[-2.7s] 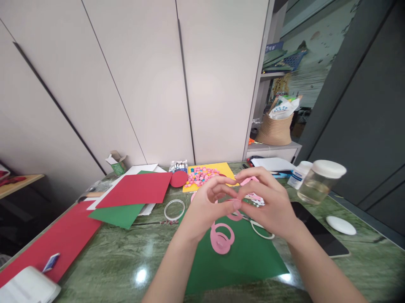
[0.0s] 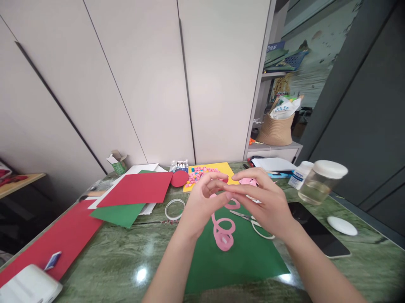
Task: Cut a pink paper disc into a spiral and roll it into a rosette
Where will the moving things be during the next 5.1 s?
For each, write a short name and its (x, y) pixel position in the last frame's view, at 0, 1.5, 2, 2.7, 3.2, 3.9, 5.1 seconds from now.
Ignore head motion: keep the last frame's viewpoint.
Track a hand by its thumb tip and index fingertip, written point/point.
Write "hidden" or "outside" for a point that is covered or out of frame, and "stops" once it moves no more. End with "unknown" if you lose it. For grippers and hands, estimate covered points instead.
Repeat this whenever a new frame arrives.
pink paper spiral: (223, 229) (226, 230) (227, 228) (231, 229) (222, 228) (233, 226) (231, 222)
right hand: (235, 191)/(224, 189) (236, 193)/(219, 188) (236, 188)/(229, 189) (236, 191)/(234, 195) (234, 193)/(224, 191) (236, 189)/(237, 192) (236, 189)/(234, 193)

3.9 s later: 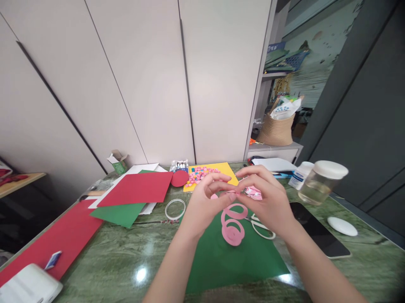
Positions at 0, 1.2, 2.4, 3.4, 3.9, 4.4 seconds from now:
pink paper spiral: (233, 226) (232, 222) (220, 229) (223, 226) (229, 225) (226, 218)
right hand: (236, 189)/(238, 193) (237, 189)/(234, 193) (234, 190)/(219, 185) (237, 190)/(234, 192) (236, 192)/(220, 187) (237, 190)/(237, 196)

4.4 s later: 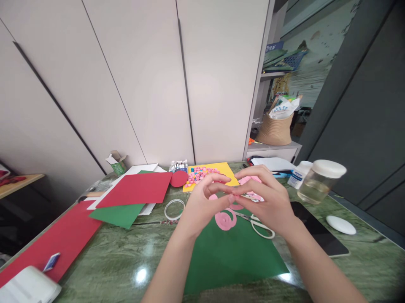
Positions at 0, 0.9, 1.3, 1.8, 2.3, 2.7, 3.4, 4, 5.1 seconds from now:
pink paper spiral: (225, 218) (220, 223) (231, 216) (231, 227) (229, 216) (235, 222) (223, 217) (232, 219) (229, 226)
right hand: (235, 189)/(236, 195) (235, 193)/(220, 188) (235, 189)/(235, 194) (235, 192)/(235, 197) (236, 190)/(231, 193) (235, 191)/(242, 199) (235, 194)/(227, 192) (234, 191)/(239, 199) (234, 191)/(240, 198)

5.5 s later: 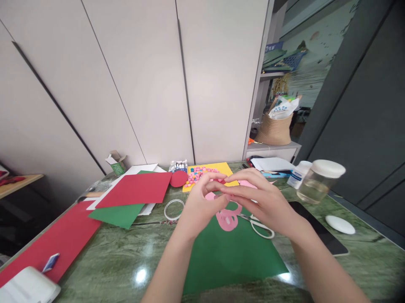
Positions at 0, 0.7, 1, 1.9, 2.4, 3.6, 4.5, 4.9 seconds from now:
pink paper spiral: (228, 217) (227, 220) (228, 220) (225, 222) (229, 213) (227, 213) (222, 215) (225, 208)
left hand: (232, 194)/(226, 180) (237, 196)/(230, 182) (232, 193)/(226, 179) (235, 196)/(229, 181) (233, 196)/(228, 180) (236, 196)/(230, 181) (228, 202)/(226, 181) (234, 193)/(228, 179)
right hand: (236, 196)/(222, 192) (234, 191)/(239, 198) (235, 193)/(227, 194) (234, 193)/(229, 195) (233, 191)/(231, 195) (235, 192)/(232, 197) (235, 200)/(220, 198) (233, 191)/(231, 195)

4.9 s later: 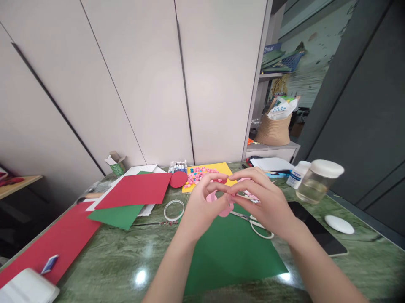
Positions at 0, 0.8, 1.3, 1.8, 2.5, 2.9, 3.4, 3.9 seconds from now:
pink paper spiral: (225, 209) (235, 222) (235, 214) (235, 212) (235, 215) (234, 211) (239, 211) (231, 211)
right hand: (233, 192)/(230, 195) (234, 194)/(228, 195) (234, 192)/(237, 198) (237, 196)/(225, 193) (234, 195)/(235, 198) (236, 199)/(223, 193) (236, 193)/(241, 201) (237, 196)/(233, 196)

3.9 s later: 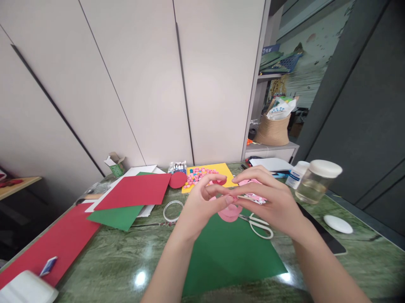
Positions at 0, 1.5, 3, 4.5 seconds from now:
pink paper spiral: (230, 211) (226, 211) (230, 198) (238, 209)
right hand: (236, 196)/(232, 196) (234, 195)/(223, 192) (230, 192)/(234, 197) (235, 196)/(237, 197)

